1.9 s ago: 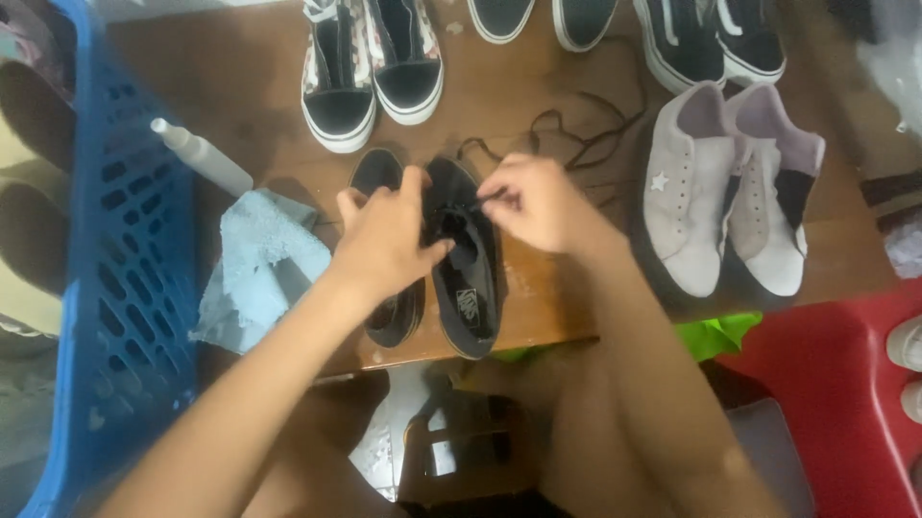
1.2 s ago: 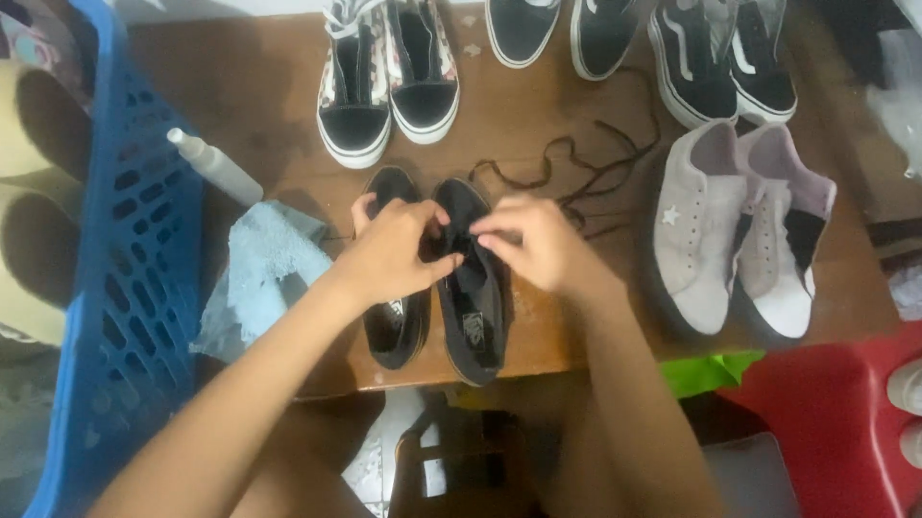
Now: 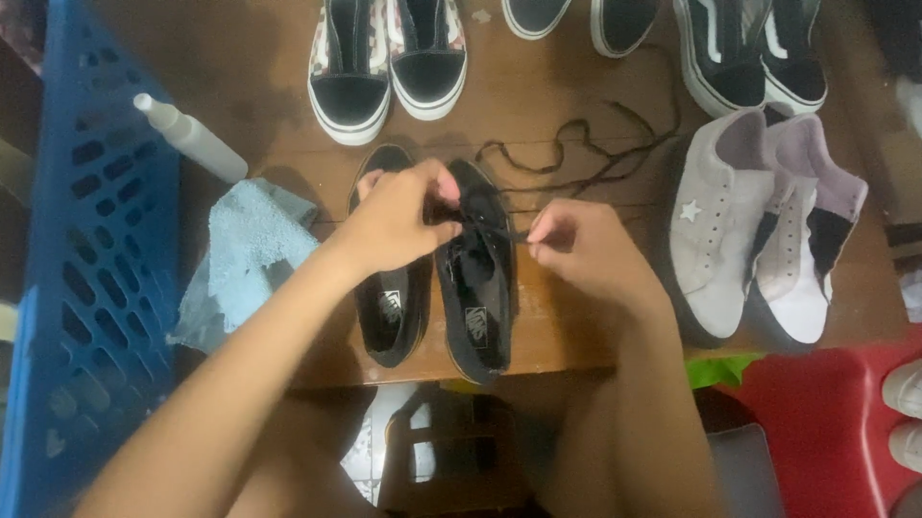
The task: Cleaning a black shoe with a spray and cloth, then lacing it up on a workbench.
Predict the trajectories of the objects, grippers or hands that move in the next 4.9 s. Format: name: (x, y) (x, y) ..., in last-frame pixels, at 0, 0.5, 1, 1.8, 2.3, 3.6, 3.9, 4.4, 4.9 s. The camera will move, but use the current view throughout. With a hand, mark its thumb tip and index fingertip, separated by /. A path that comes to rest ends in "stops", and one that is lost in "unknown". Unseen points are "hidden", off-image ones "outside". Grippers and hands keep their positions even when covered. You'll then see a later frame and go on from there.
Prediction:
left hand: (457, 227)/(457, 203) (454, 227)/(454, 202) (462, 231)/(466, 223) (454, 242)/(456, 200) (450, 238)/(457, 201) (463, 219)/(467, 210) (456, 223)/(464, 216) stops
right hand: (530, 250)/(528, 239) (494, 232)/(494, 230) (501, 228)/(497, 220) (487, 222)/(487, 225) (482, 232)/(475, 232) (493, 223)/(494, 220) (496, 222)/(497, 219) (499, 218)/(499, 216) (491, 220)/(488, 212)

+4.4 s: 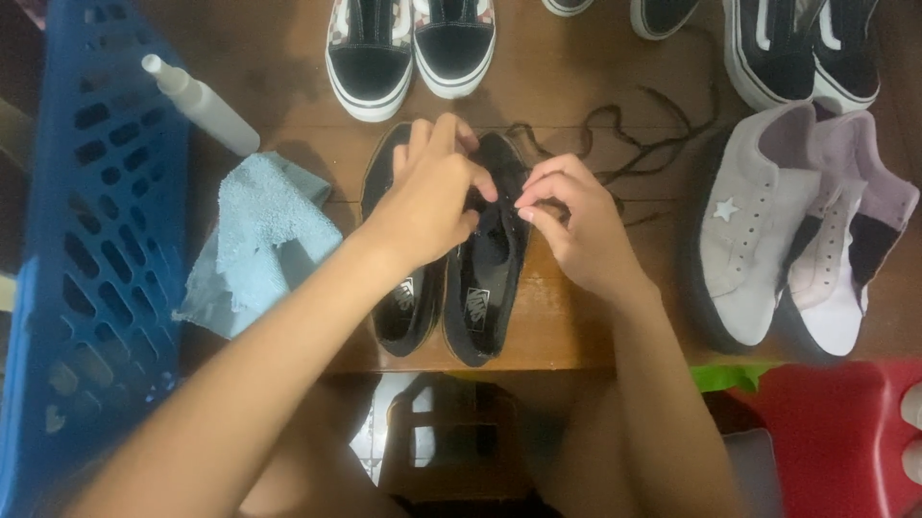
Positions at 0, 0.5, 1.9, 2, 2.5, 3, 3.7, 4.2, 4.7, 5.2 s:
left hand: (473, 221)/(484, 207) (477, 222)/(487, 209) (473, 206)/(481, 204) (474, 212)/(483, 208) (477, 208)/(486, 199) (474, 207)/(487, 211) (479, 202)/(479, 183) (471, 202)/(475, 183) (471, 207)/(477, 184) (480, 208)/(489, 201)

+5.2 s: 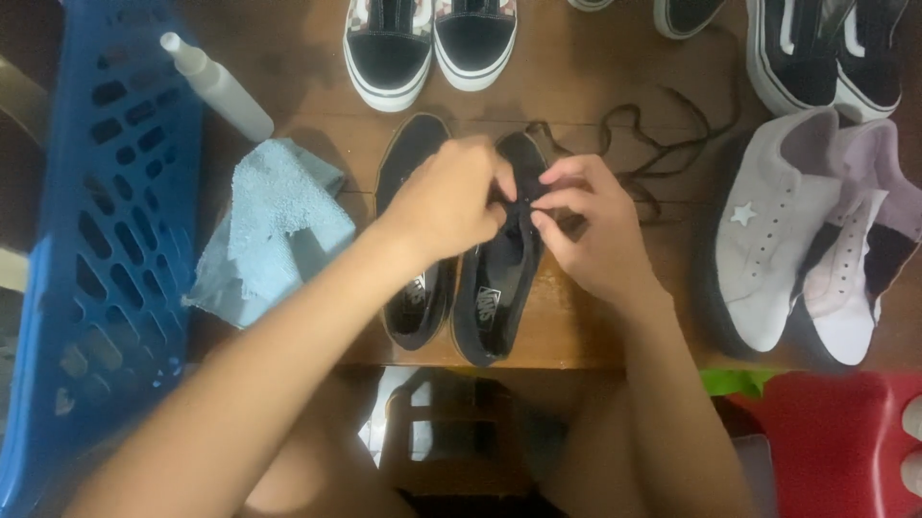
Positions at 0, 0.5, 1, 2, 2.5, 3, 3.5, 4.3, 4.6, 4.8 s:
black canvas sneaker: (498, 253) (500, 255) (507, 254) (510, 262) (510, 259) (511, 262) (506, 268) stops
black shoelace: (619, 170) (625, 169) (635, 173) (652, 171) (586, 154) (621, 122) (630, 124) (645, 126) (636, 146) (634, 145)
left hand: (499, 203)/(509, 196) (516, 211)/(512, 211) (510, 221)/(502, 193) (519, 224)/(506, 198) (513, 219)/(499, 205) (509, 220)/(502, 217) (555, 182)/(553, 183) (557, 170)/(563, 197) (554, 162)/(558, 180) (565, 164)/(572, 182)
right hand: (532, 212)/(542, 213) (534, 218)/(540, 212) (547, 221)/(550, 207) (536, 175)/(533, 174) (624, 107)/(610, 116) outside outside (609, 118)/(589, 118) (591, 152)/(550, 156) (558, 162)/(545, 159)

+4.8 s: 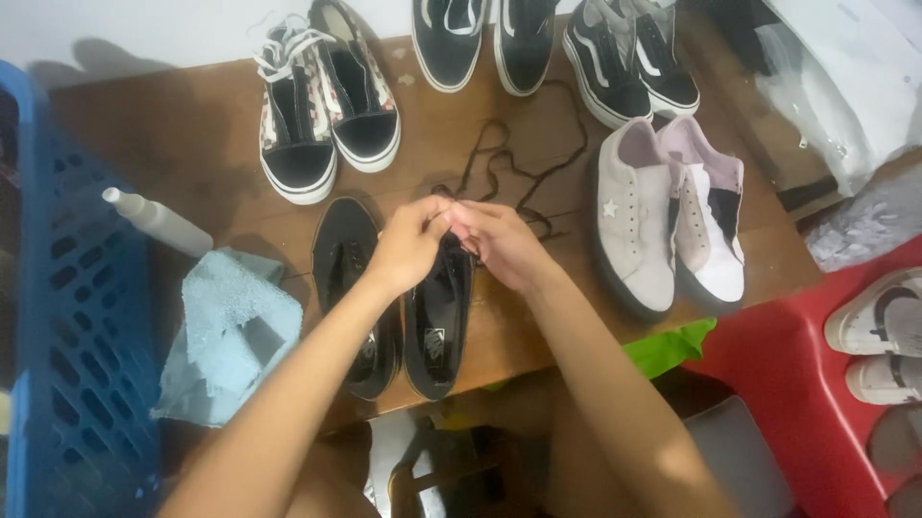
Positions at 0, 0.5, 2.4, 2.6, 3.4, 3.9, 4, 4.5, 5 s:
black shoelace: (504, 180) (494, 173) (528, 172) (524, 178) (506, 200) (496, 206) (502, 203) (514, 190) (522, 187)
left hand: (455, 207)/(467, 219) (458, 211)/(471, 224) (462, 223)/(470, 226) (426, 243)/(412, 225) (420, 263)/(420, 258) (407, 263)/(408, 262) (363, 257)/(359, 257) (416, 262)/(411, 255) (400, 275)/(406, 256)
right hand: (454, 207)/(445, 208) (481, 157)/(470, 158) unknown

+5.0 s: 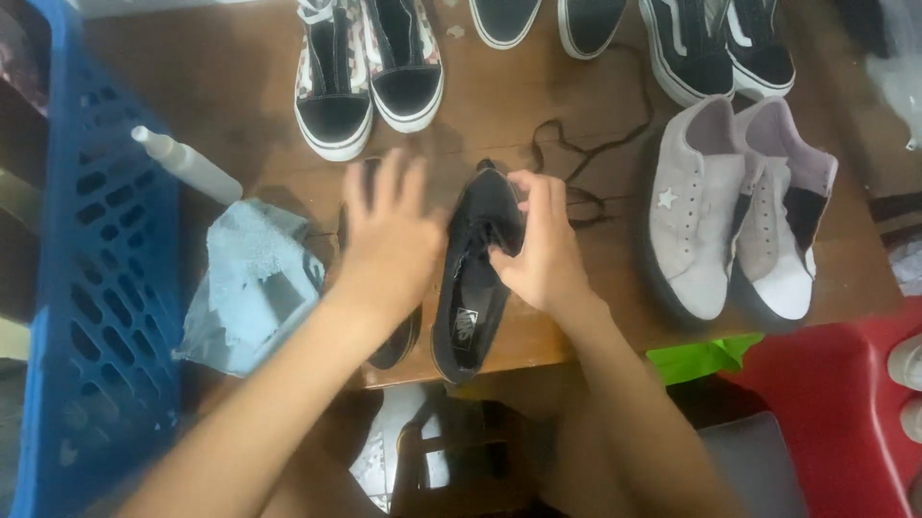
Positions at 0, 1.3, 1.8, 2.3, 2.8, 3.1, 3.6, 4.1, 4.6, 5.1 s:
black canvas sneaker: (477, 275) (473, 274) (470, 275) (468, 275) (468, 273) (467, 273) (469, 273) (469, 275) (462, 277) (463, 292)
black shoelace: (569, 165) (570, 175) (567, 175) (561, 175) (562, 170) (562, 173) (563, 172) (565, 175) (561, 176) (555, 179)
left hand: (424, 248)/(432, 227) (456, 229)/(459, 229) (453, 231)/(456, 226) (446, 227)/(448, 237) (452, 235)/(452, 232) (452, 233)/(454, 235) (449, 230)/(450, 243) (452, 226)/(448, 243) (448, 225)/(445, 247) (443, 236)/(442, 254)
right hand: (497, 253)/(513, 178) (485, 242)/(480, 237) (486, 238)/(484, 241) (475, 233)/(475, 236) (483, 245)/(485, 236) (472, 240)/(476, 236) (492, 252)/(489, 212) (485, 245)/(483, 245) (465, 286)/(469, 281) (491, 261)/(496, 256)

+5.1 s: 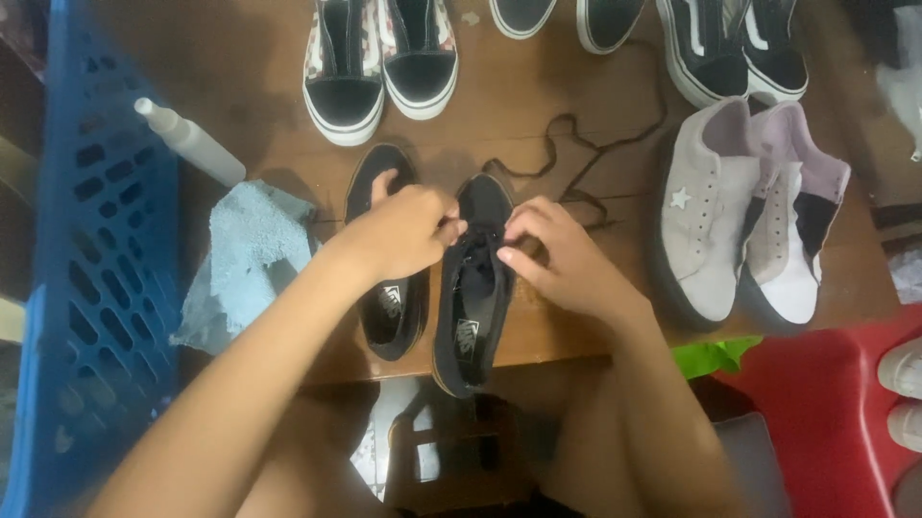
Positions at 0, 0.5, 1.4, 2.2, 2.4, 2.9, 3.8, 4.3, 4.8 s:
black shoelace: (573, 173) (567, 193) (576, 188) (571, 206) (578, 221) (570, 151) (562, 147) (570, 163) (552, 204)
left hand: (455, 227)/(453, 246) (452, 232)/(444, 250) (453, 222)/(427, 237) (482, 274)/(497, 243) (481, 273)/(497, 245) (479, 260)/(497, 239) (452, 189)/(422, 227) (510, 222)/(536, 171) (448, 229)/(460, 225)
right hand: (504, 254)/(509, 249) (532, 279)/(540, 266) (509, 263)/(509, 261) (543, 259)/(548, 298) (679, 199)/(674, 244) outside (473, 161)/(485, 195) (461, 217)/(461, 216) (591, 234)/(587, 238)

